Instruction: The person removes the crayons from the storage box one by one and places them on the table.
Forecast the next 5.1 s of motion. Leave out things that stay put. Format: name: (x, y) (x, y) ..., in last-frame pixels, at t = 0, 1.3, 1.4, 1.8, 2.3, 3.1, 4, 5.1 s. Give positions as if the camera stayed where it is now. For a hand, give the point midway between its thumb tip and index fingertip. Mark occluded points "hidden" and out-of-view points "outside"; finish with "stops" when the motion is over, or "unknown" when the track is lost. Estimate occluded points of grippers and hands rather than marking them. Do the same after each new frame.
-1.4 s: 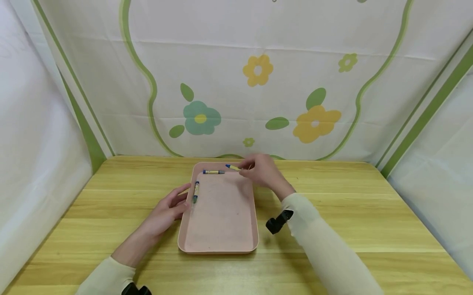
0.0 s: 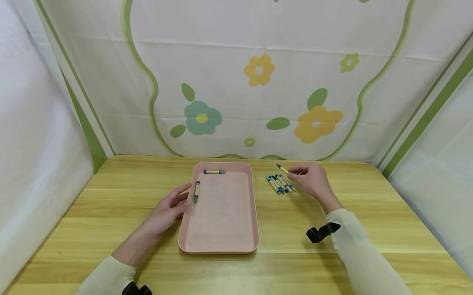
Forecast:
blue crayon with yellow wrapper: (285, 170) (289, 182) stops
right hand: (289, 175) (293, 183) (292, 183) (292, 182) (287, 171) (271, 164) (249, 159) (218, 159)

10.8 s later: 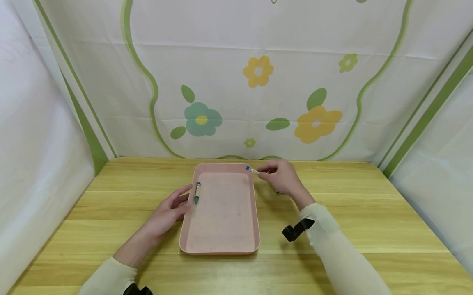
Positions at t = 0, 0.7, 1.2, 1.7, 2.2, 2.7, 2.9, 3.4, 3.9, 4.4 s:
gray-blue crayon with yellow wrapper: (253, 171) (274, 174) (286, 175) (293, 179) stops
right hand: (257, 173) (278, 175) (288, 177) (295, 180) (295, 181) (295, 180) (294, 178) (285, 166) (273, 160) (254, 157)

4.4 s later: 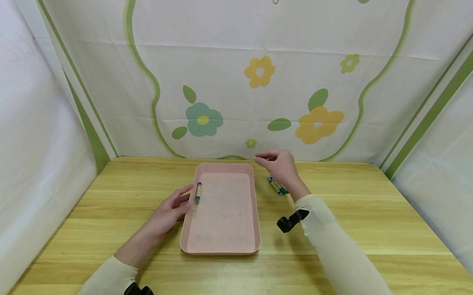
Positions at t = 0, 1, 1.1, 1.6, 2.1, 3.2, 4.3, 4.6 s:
right hand: (255, 157) (217, 164) (215, 165) (205, 168) (203, 173) (197, 188) (198, 190) (202, 190)

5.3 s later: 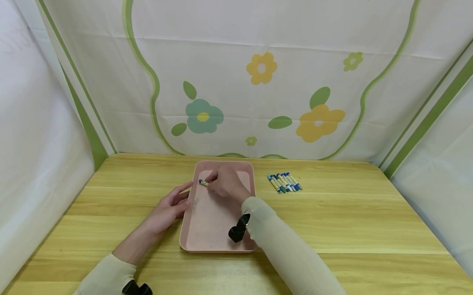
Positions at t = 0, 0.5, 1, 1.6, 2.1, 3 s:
gray-green crayon with yellow wrapper: (206, 185) (213, 175) (220, 169) (239, 167) (268, 167) (298, 178)
right hand: (205, 185) (212, 176) (220, 171) (239, 169) (269, 168) (299, 177)

